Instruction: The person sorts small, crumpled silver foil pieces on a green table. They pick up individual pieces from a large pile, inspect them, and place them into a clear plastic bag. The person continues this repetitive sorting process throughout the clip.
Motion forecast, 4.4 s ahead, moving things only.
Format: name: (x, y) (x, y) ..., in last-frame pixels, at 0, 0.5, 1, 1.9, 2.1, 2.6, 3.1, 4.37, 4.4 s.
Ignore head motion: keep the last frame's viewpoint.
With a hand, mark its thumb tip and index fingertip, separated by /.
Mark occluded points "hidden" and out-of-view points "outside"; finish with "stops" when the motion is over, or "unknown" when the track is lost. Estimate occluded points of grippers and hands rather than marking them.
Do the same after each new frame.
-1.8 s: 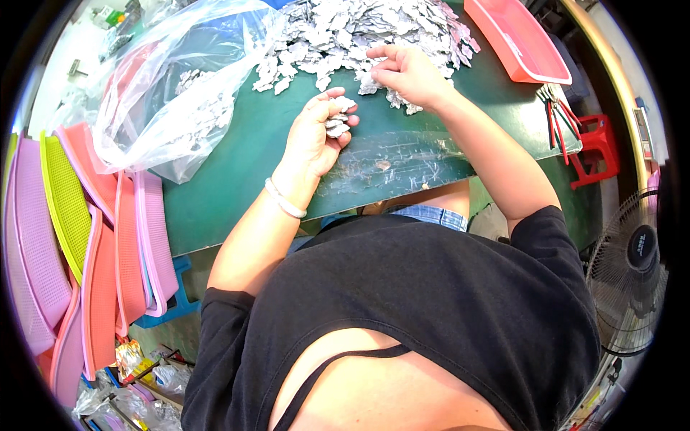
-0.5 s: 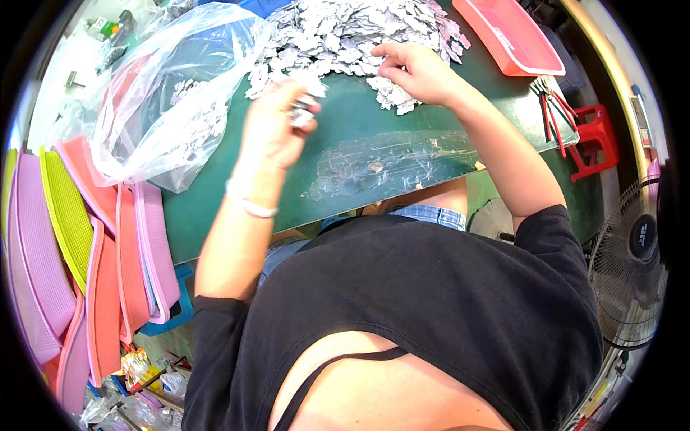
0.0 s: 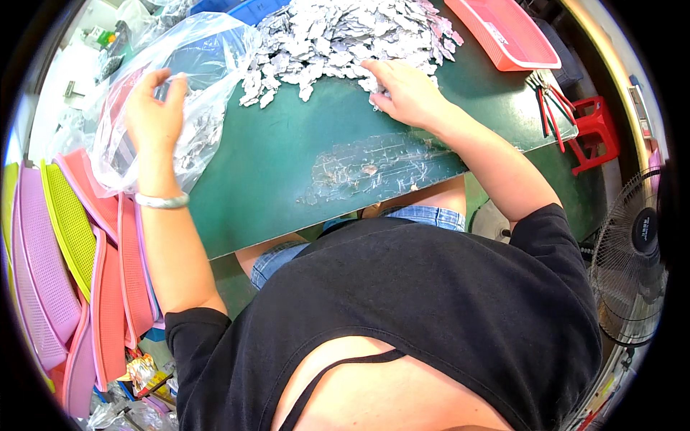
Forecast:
handful of silver pieces: hidden (370, 102) (350, 124) (359, 130) (355, 133) (368, 137) (376, 127) stops
left hand: (182, 78)/(168, 74) (357, 100)/(357, 100) (353, 105)/(354, 103) (365, 115)/(366, 107) (364, 115)/(365, 108) (378, 114)/(385, 115) (375, 117)/(379, 107) (379, 104)/(376, 102) (378, 104)/(375, 102)
right hand: (377, 92)/(368, 61) (382, 97)/(370, 76) (402, 104)/(383, 82) (409, 105)/(385, 80) (405, 107)/(381, 82) (402, 118)/(381, 101) (408, 103)/(387, 78) (421, 100)/(410, 76) (421, 100)/(409, 77)

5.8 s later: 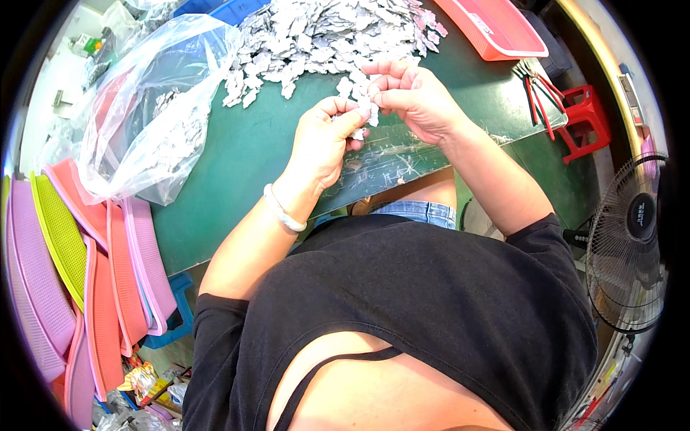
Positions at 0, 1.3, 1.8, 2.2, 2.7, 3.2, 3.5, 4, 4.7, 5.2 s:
handful of silver pieces: (359, 133) (354, 135) (326, 123) (324, 125) (330, 137) (336, 149) (330, 148) (312, 156) (299, 174) (323, 157)
flat silver piece: (369, 110) (366, 113) (363, 113) (361, 117) (366, 128) (365, 126) (364, 120) (352, 142) hidden hidden
left hand: (365, 110)/(361, 109) (357, 111)/(354, 110) (354, 114)/(355, 106) (352, 115)/(356, 112) (352, 121)/(356, 122) (344, 128)/(352, 126) (338, 128)/(346, 122) (313, 140)/(317, 131) (300, 152)/(305, 144) (329, 135)/(335, 130)
right hand: (375, 97)/(363, 72) (370, 112)/(367, 79) (374, 119)/(362, 80) (373, 123)/(363, 75) (377, 124)/(362, 81) (375, 121)/(363, 83) (374, 115)/(364, 82) (363, 136)/(344, 108) (339, 31)/(328, 17) (383, 91)/(357, 73)

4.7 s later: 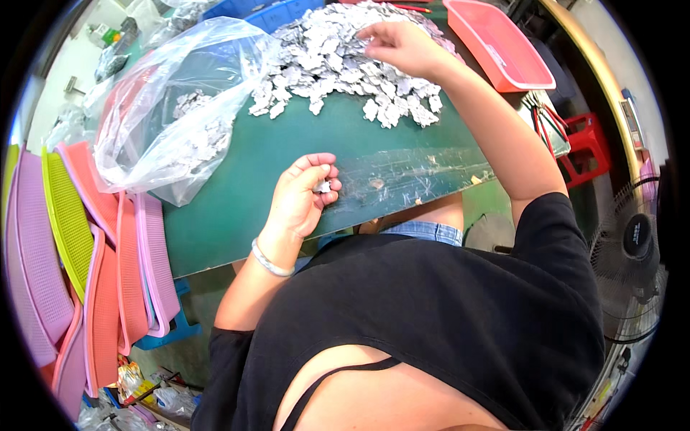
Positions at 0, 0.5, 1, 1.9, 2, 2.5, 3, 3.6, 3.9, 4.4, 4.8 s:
handful of silver pieces: (323, 187) (349, 173) (366, 149) (364, 143) (359, 144) (365, 141) (374, 141) (391, 145) stops
left hand: (327, 166)/(332, 159) (356, 153)/(362, 148) (364, 138)/(364, 138) (362, 135)/(360, 133) (357, 135)/(357, 132) (369, 124)/(365, 123) (375, 125)/(378, 124) (401, 122)/(397, 124) (394, 126)/(391, 127) (402, 125)/(402, 125) (394, 127)/(395, 125)
right hand: (373, 54)/(363, 40) (407, 116)/(385, 97) (393, 116)/(377, 93) (385, 113)/(363, 96) (382, 113)/(361, 98) (381, 117)/(365, 102) (432, 122)/(419, 96) (424, 120)/(412, 94) (434, 122)/(423, 96) (427, 123)/(418, 101) (436, 129)/(424, 106)

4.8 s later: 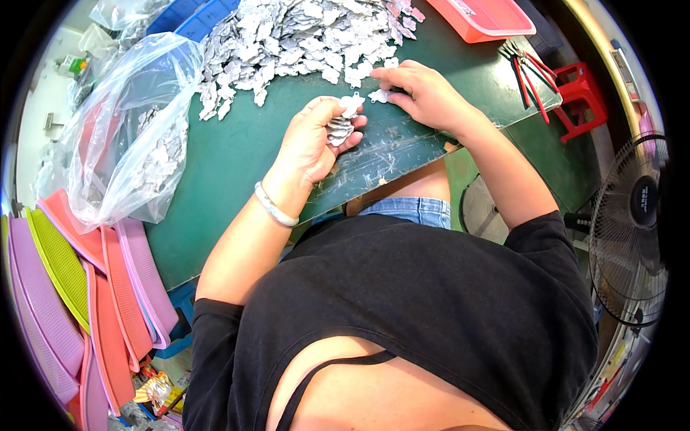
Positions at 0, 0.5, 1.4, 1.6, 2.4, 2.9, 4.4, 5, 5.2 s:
handful of silver pieces: (343, 123) (344, 125) (321, 129) (326, 126) (332, 124) (318, 122) (323, 124) hidden hidden
left hand: (341, 103)/(343, 100) (345, 98)/(350, 98) (320, 98)/(326, 96) (327, 94)/(326, 90) (334, 95)/(334, 91) (319, 104)/(319, 99) (318, 101)/(325, 97) (114, 117)/(109, 110) (134, 113)/(128, 107)
right hand: (395, 95)/(375, 73) (378, 88)/(364, 68) (355, 75)/(334, 58) (349, 74)/(332, 51) (376, 64)/(363, 40) (338, 76)/(322, 55) (346, 91)/(331, 74) (411, 57)/(398, 36) (409, 67)/(388, 47)

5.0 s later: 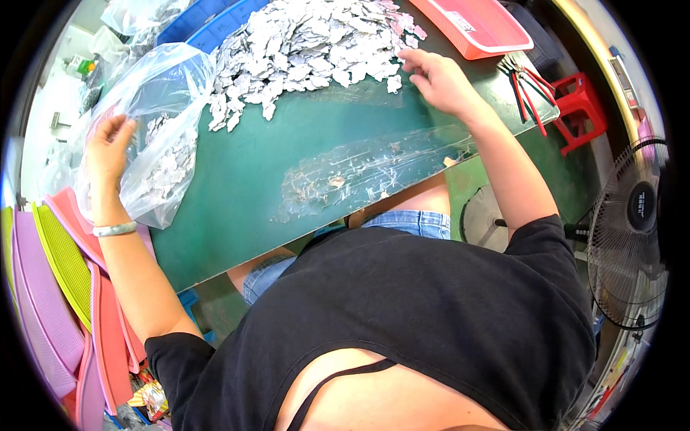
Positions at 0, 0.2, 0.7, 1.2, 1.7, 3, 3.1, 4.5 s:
handful of silver pieces: hidden hidden hidden (365, 98) (336, 103) (313, 113) (313, 114) (329, 113)
left hand: (126, 122)/(121, 115) (146, 119)/(140, 113) (321, 130)/(324, 125) (352, 104)/(358, 99) (322, 95)/(335, 91) (309, 100)/(314, 92) (310, 100)/(315, 92) (327, 99)/(327, 99)
right hand: (414, 74)/(401, 54) (411, 85)/(392, 64) (396, 90)/(383, 72) (375, 93)/(363, 71) (371, 79)/(352, 67) (356, 84)/(338, 59) (357, 82)/(341, 56) (367, 79)/(353, 58)

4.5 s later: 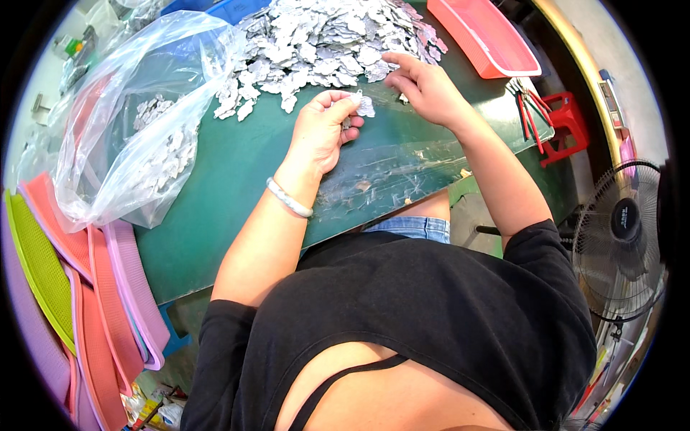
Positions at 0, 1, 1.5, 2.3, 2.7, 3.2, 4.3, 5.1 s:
handful of silver pieces: (354, 113) (361, 117) (349, 118) (350, 124) (351, 118) (345, 123) (345, 117) (347, 126)
left hand: (354, 99)/(352, 98) (364, 109)/(360, 104) (353, 104)/(350, 99) (354, 100)/(359, 95) (351, 106)/(359, 92) (343, 94)/(353, 100) (345, 102)/(349, 96) (356, 99)/(352, 97)
right hand: (393, 84)/(382, 61) (390, 87)/(378, 68) (409, 79)/(401, 57) (385, 97)/(372, 71) (405, 76)/(393, 49) (399, 89)/(393, 60) (384, 83)/(373, 62) (367, 88)/(359, 68)

